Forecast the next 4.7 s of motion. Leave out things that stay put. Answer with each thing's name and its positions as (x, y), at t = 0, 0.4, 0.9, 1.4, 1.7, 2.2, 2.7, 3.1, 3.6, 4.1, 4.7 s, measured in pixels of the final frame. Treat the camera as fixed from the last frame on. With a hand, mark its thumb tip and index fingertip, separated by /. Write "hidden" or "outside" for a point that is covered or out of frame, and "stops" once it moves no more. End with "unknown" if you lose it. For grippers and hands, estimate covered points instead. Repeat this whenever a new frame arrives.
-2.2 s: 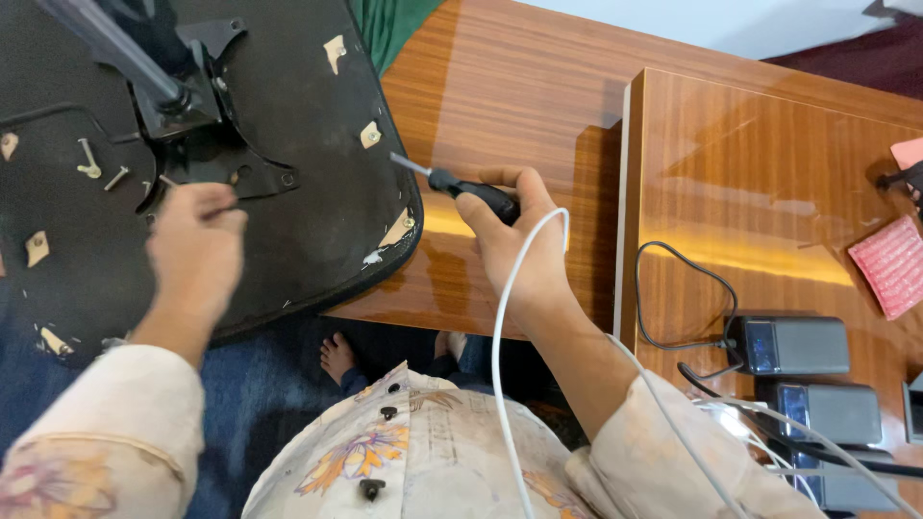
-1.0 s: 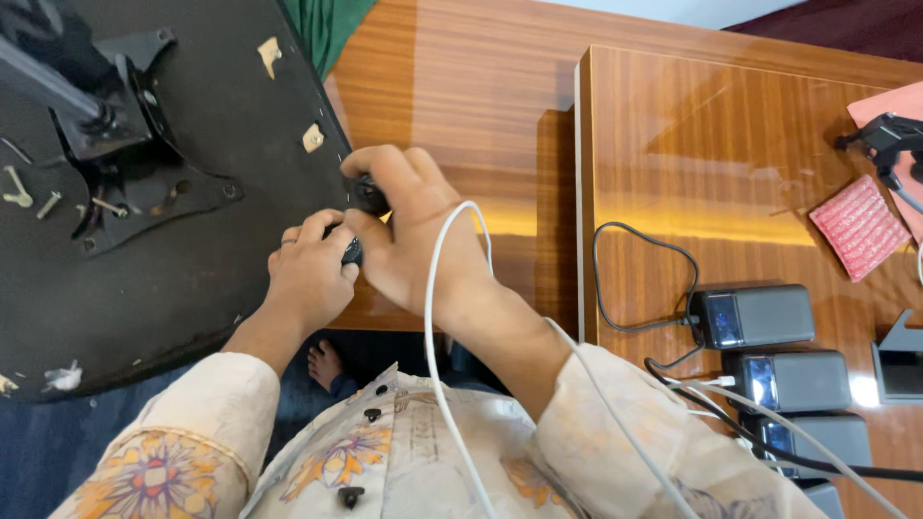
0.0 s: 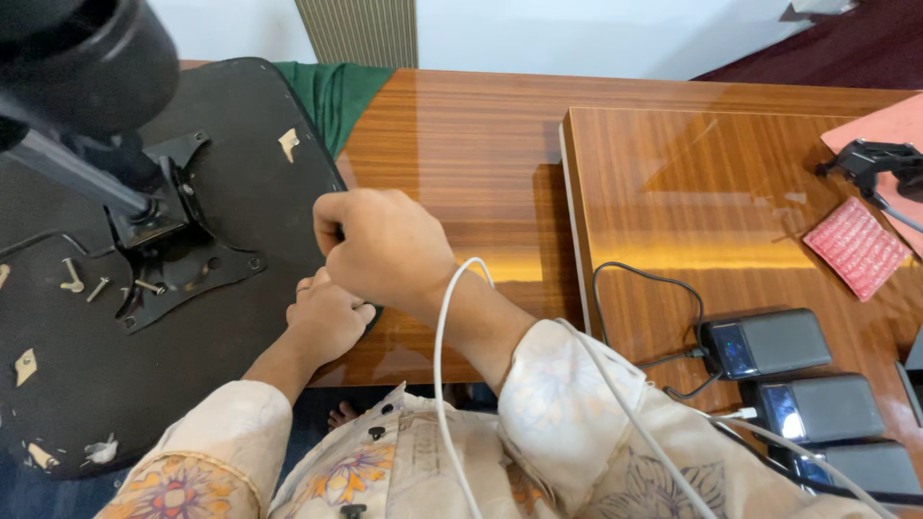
black-handled screwdriver: (339, 234) hidden hidden hidden hidden (337, 238) (372, 222) (370, 231) (375, 236) (333, 217) (327, 228)
left hand: (371, 313)/(366, 292) (372, 309)/(350, 271) (376, 322)/(360, 277) (374, 327)/(365, 287) (373, 327)/(366, 294) (371, 327)/(362, 289) (363, 343)/(354, 277) (359, 338)/(350, 275) (366, 332)/(358, 274) (371, 326)/(375, 280) (373, 306)/(372, 283)
right hand: (349, 248)/(342, 255) (329, 267)/(341, 261) (331, 267)/(343, 264) (340, 256)/(343, 260) (348, 251)/(344, 259) (349, 252)/(341, 256) (376, 229)/(353, 210) (374, 242)/(354, 225) (378, 244)/(359, 233) (324, 233)/(345, 215) (315, 242)/(340, 223)

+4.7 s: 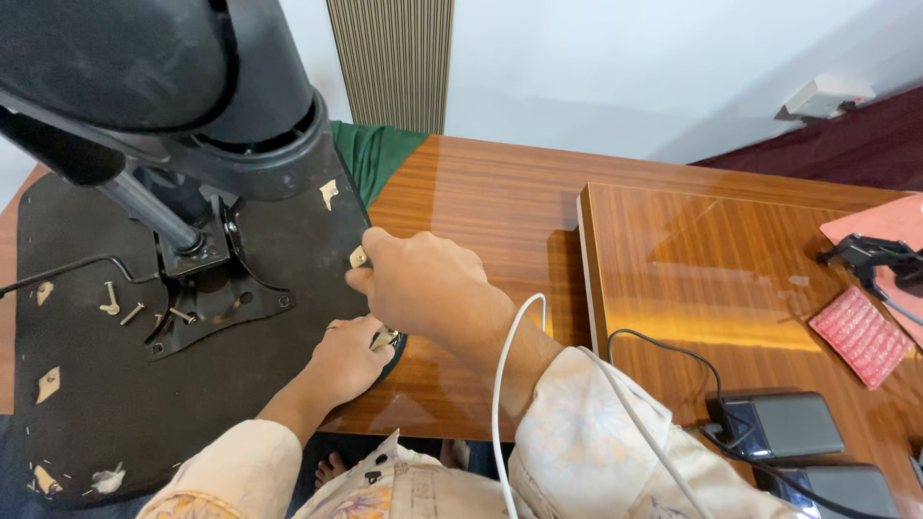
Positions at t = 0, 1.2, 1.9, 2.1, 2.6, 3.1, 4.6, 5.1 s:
black-handled screwdriver: (368, 268) (376, 275) (377, 302) (376, 308) (388, 303) (385, 310) (376, 309) (377, 301)
left hand: (391, 346)/(391, 323) (395, 302)/(391, 289) (405, 312)/(407, 290) (406, 309)/(403, 287) (403, 304)/(404, 294) (397, 305)/(405, 296) (405, 313)/(398, 298) (399, 304)/(401, 287)
right hand: (356, 280)/(379, 264) (369, 287)/(393, 272) (385, 297)/(397, 278) (379, 311)/(380, 289) (390, 312)/(383, 296) (384, 289)/(409, 286) (394, 309)/(383, 310) (381, 293)/(389, 279)

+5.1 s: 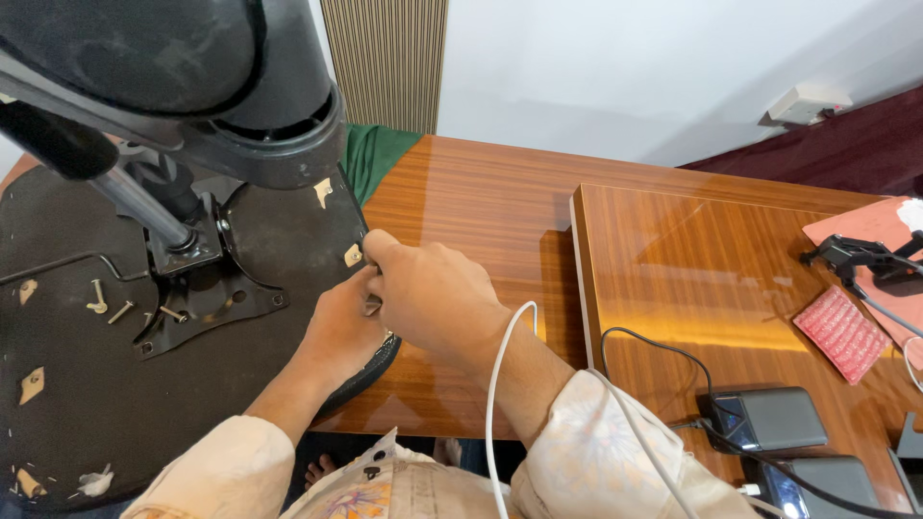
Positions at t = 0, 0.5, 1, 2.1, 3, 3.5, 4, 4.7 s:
black-handled screwdriver: (374, 298) (379, 266) (374, 301) (380, 304) (389, 265) (384, 273) (380, 294) (378, 299)
right hand: (378, 290)/(386, 275) (361, 266)/(399, 273) (368, 285)/(375, 260) (385, 310)/(381, 294) (380, 282)/(408, 267) (372, 278)/(403, 278) (381, 293)/(388, 276) (391, 310)/(379, 288)

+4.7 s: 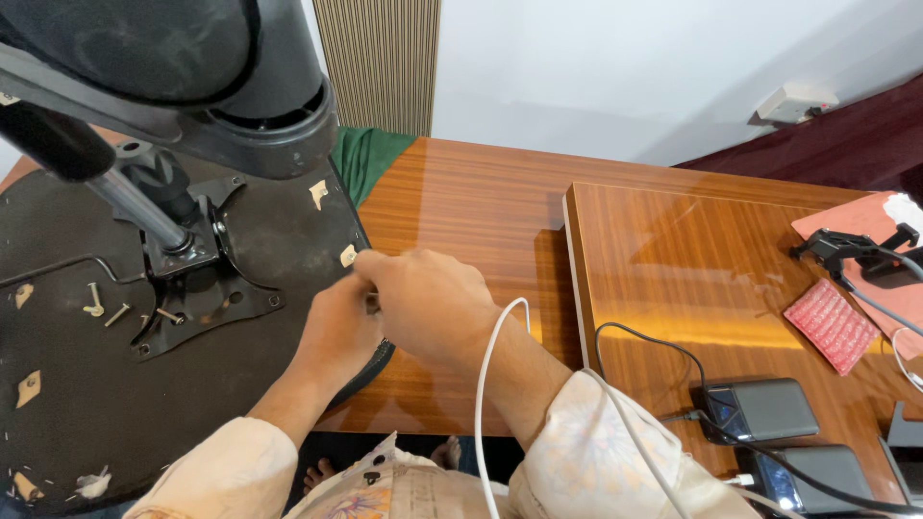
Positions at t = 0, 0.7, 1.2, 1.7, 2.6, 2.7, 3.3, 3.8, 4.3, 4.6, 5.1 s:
black-handled screwdriver: (374, 298) (374, 307) (373, 304) (375, 295) (370, 295) (371, 289) (379, 271) (375, 275) (375, 283) (374, 299) (372, 299)
right hand: (387, 309)/(374, 288) (383, 311)/(380, 302) (377, 305)/(373, 286) (376, 289)/(399, 274) (372, 296)/(365, 279) (361, 267)/(383, 260) (368, 272)/(385, 261) (372, 289)/(379, 257) (371, 284)/(377, 271) (386, 293)/(402, 272) (381, 277)/(402, 272)

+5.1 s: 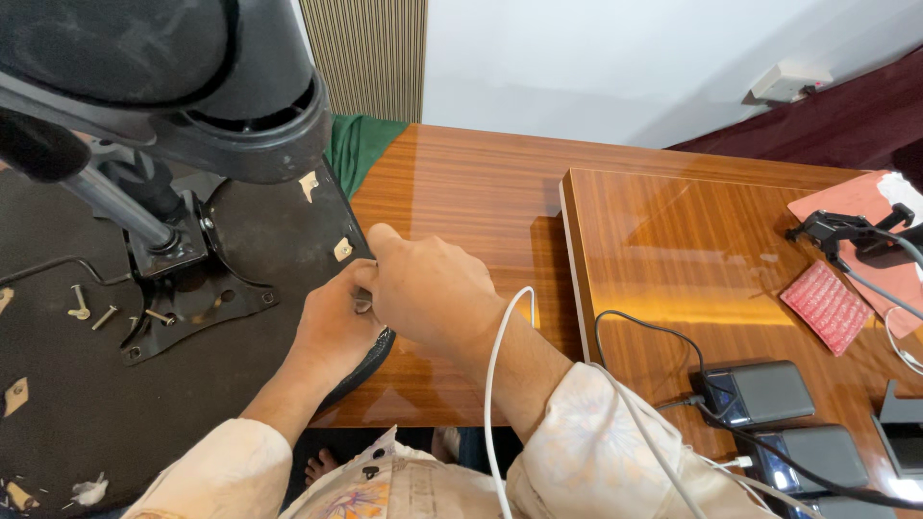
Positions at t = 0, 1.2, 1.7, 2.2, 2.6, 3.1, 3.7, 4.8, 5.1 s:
black-handled screwdriver: (363, 298) (368, 302) (370, 279) (383, 249) (378, 242) (352, 269) (359, 279) (350, 262) (357, 260)
left hand: (391, 302)/(389, 287) (396, 304)/(388, 278) (389, 300)/(385, 285) (391, 306)/(383, 298) (379, 320)/(378, 314) (385, 313)/(389, 308) (387, 326)/(384, 316) (386, 316)/(385, 309) (392, 309)/(392, 289)
right hand: (372, 277)/(393, 270) (380, 302)/(372, 285) (360, 289)/(381, 266) (376, 302)/(364, 296) (365, 293)/(357, 283) (346, 295)/(353, 259) (357, 298)/(349, 264) (344, 279)/(332, 246) (366, 267)/(340, 242)

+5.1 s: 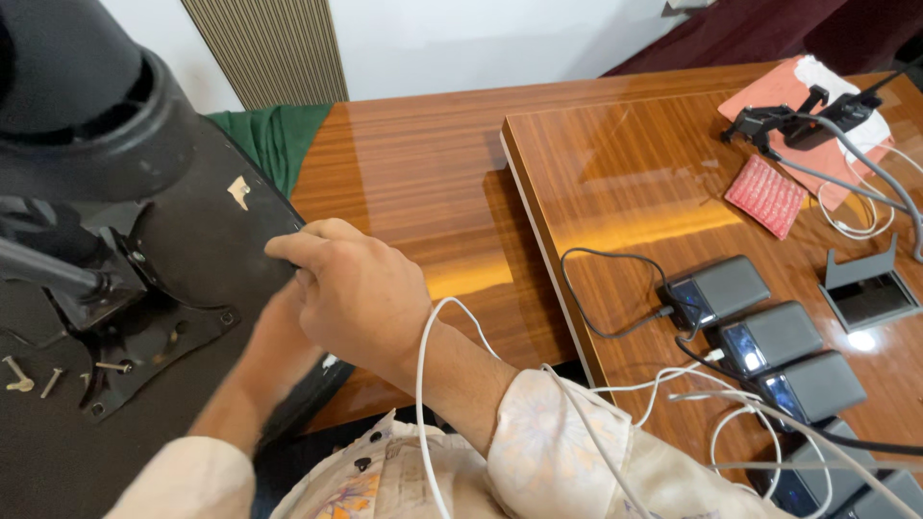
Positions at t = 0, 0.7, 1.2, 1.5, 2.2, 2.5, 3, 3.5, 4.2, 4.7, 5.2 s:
black-handled screwdriver: (296, 265) (291, 261) (317, 253) (318, 288) (337, 277) (343, 268) (338, 295) (332, 297) (333, 292) (330, 297) (333, 301)
left hand: (355, 305)/(351, 285) (338, 274)/(329, 256) (348, 283)/(348, 276) (352, 293)/(350, 280) (355, 295)/(356, 291) (359, 295)/(356, 294) (356, 294)/(356, 284) (358, 298)/(354, 275) (360, 295)/(356, 277) (357, 292)/(351, 274) (363, 295)/(360, 280)
right hand: (306, 271)/(273, 251) (300, 262)/(272, 238) (298, 256)/(321, 251) (322, 272)/(329, 247) (324, 271)/(359, 263) (332, 269)/(368, 259) (329, 266)/(366, 252) (327, 266)/(362, 251) (318, 261)/(371, 252) (320, 260)/(364, 246) (332, 268)/(362, 248)

